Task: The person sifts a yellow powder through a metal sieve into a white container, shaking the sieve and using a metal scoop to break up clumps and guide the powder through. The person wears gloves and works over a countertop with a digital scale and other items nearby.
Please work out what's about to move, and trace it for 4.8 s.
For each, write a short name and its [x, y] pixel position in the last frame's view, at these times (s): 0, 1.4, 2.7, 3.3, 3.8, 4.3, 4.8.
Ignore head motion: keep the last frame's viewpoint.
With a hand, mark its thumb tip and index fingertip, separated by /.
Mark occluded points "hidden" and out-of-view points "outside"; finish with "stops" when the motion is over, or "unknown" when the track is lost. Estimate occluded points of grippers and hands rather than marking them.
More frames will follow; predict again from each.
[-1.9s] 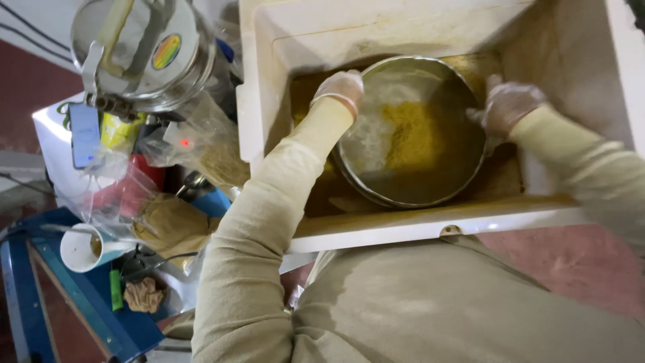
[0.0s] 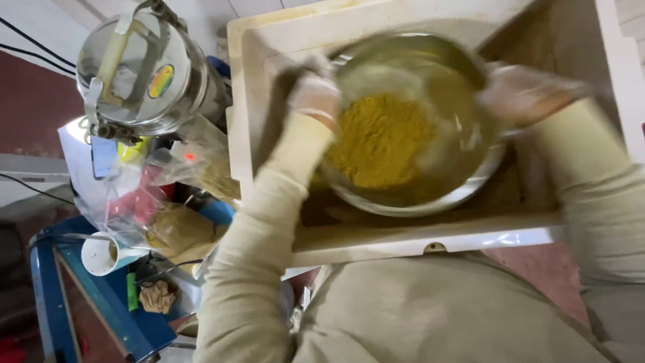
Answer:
round metal sieve: [411, 124] [394, 121] [405, 120] [414, 120] [407, 122] [412, 119] [415, 120]
left hand: [325, 94]/[322, 59] [321, 78]/[316, 69] [343, 138]/[352, 60] [343, 134]/[362, 63] [334, 135]/[360, 62] [339, 117]/[363, 60] [342, 94]/[355, 60]
right hand: [475, 97]/[487, 93] [462, 111]/[475, 108] [448, 107]/[420, 84] [375, 150]/[365, 122] [384, 113]/[378, 94] [391, 97]/[385, 80] [409, 84]/[428, 92]

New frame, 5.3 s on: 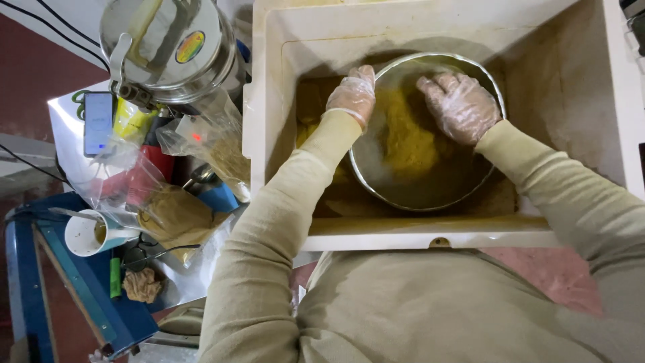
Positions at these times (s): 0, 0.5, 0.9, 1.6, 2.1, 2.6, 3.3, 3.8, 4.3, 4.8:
round metal sieve: [427, 131] [431, 129] [431, 130] [432, 135] [453, 112] [444, 109] [416, 127] [417, 135] [402, 133] [399, 128]
left hand: [357, 91]/[363, 72] [365, 83]/[369, 72] [373, 77]/[374, 83] [369, 76]/[379, 66] [396, 70]/[358, 40] [383, 102]/[347, 67] [336, 111]/[331, 84] [344, 110]/[337, 85] [333, 111]/[332, 74] [323, 111]/[322, 73]
right hand: [441, 105]/[421, 82] [421, 97]/[408, 78] [416, 112]/[394, 94] [423, 77]/[441, 36] [506, 61]/[490, 33] [509, 101]/[519, 78] [489, 131]/[501, 107] [490, 85]/[497, 99] [458, 139]/[475, 118] [452, 110]/[463, 118]

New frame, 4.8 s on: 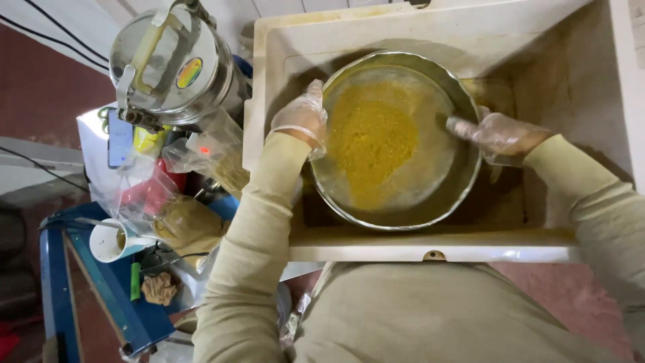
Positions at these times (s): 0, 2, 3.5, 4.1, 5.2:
round metal sieve: [395, 140] [423, 128] [424, 117] [435, 132] [417, 138]
left hand: [319, 125]/[318, 88] [342, 123]/[327, 88] [329, 121]/[321, 92] [343, 131]/[334, 104] [334, 137]/[326, 110]
right hand: [446, 122]/[460, 128] [497, 123]/[508, 90] [490, 110]/[500, 51] [491, 117]/[483, 84] [480, 129]/[485, 125]

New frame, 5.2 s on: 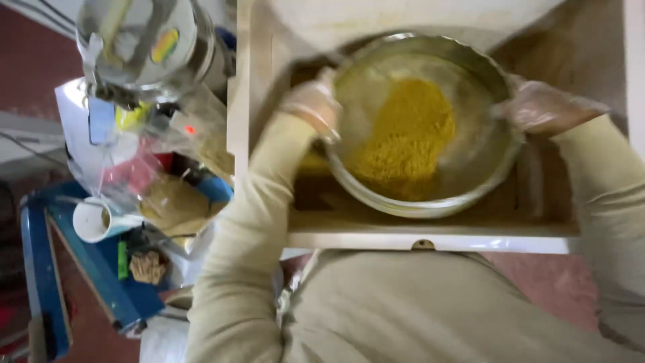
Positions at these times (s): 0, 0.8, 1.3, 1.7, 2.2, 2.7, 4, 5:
round metal sieve: [421, 125] [415, 120] [447, 118] [447, 132] [396, 121] [425, 128] [410, 128] [435, 128]
left hand: [335, 123]/[327, 93] [328, 100]/[327, 76] [356, 137]/[347, 119] [351, 112]/[348, 117] [318, 90]/[319, 82] [328, 99]/[331, 101] [321, 109]/[319, 105] [343, 102]/[339, 100]
right hand: [489, 118]/[495, 113] [491, 118]/[500, 95] [516, 106]/[521, 97] [509, 117]/[510, 103] [467, 131]/[488, 116] [509, 123]/[517, 106] [476, 134]/[495, 127] [512, 133]/[500, 125]

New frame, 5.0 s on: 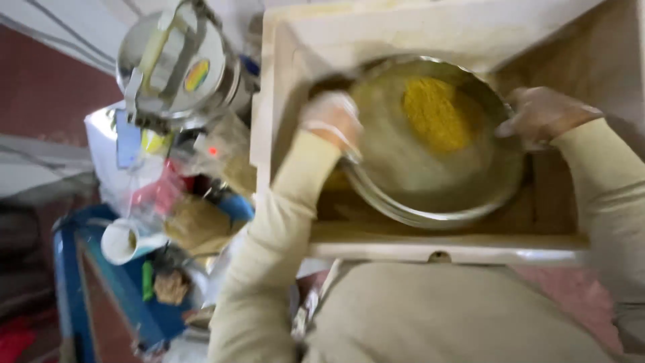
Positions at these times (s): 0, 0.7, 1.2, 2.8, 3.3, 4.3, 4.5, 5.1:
round metal sieve: [433, 140] [428, 135] [420, 139] [422, 152] [425, 151] [458, 149] [396, 144] [433, 127]
left hand: [343, 117]/[339, 115] [347, 128]/[349, 121] [338, 132]/[344, 96] [353, 143]/[361, 97] [355, 141]/[354, 109] [355, 140]/[353, 81] [332, 128]/[329, 75] [350, 110]/[357, 72]
right hand: [508, 144]/[495, 136] [495, 142]/[513, 127] [493, 144]/[504, 126] [490, 157]/[504, 154] [470, 144]/[489, 132] [520, 117]/[518, 120] [479, 132]/[491, 128] [506, 123]/[511, 114]

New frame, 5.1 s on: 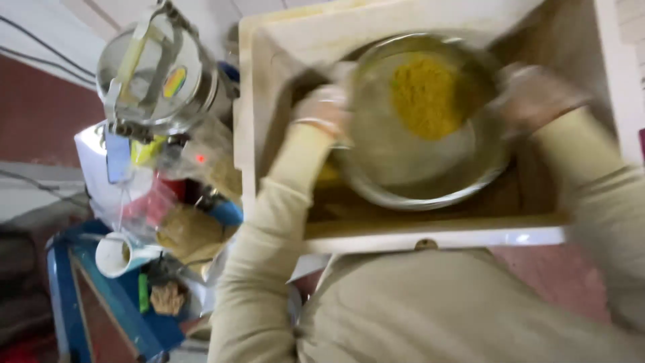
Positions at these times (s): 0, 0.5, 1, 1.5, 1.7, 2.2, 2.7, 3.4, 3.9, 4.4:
round metal sieve: [420, 121] [391, 131] [423, 118] [416, 147] [394, 138] [406, 141] [407, 144] [400, 147] stops
left hand: [340, 112]/[343, 76] [312, 108]/[307, 95] [332, 122]/[325, 90] [326, 121]/[321, 116] [323, 140]/[315, 105] [343, 151]/[343, 109] [189, 139]/[180, 119] [174, 187]/[140, 167] [109, 275]/[106, 269] [195, 240]/[190, 228]
right hand: [492, 112]/[497, 103] [456, 129]/[474, 137] [497, 110]/[499, 105] [484, 144]/[477, 128] [464, 131]/[461, 122] [474, 146]/[480, 132] [467, 133]/[486, 110] [460, 116]/[459, 99] unknown

